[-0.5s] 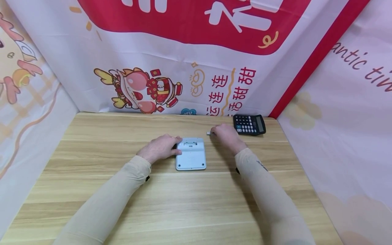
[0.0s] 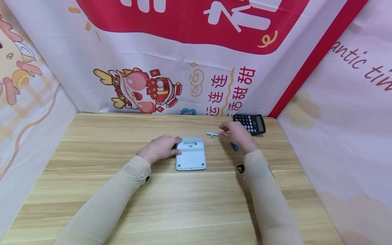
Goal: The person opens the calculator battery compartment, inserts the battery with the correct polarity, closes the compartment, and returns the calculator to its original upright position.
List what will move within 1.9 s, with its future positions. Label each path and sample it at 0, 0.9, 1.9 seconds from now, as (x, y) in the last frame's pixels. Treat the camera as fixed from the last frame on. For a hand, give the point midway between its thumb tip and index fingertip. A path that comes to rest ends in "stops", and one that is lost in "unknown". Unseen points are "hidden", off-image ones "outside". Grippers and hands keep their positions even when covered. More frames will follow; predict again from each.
right hand: (217, 131) (232, 140) (229, 142)

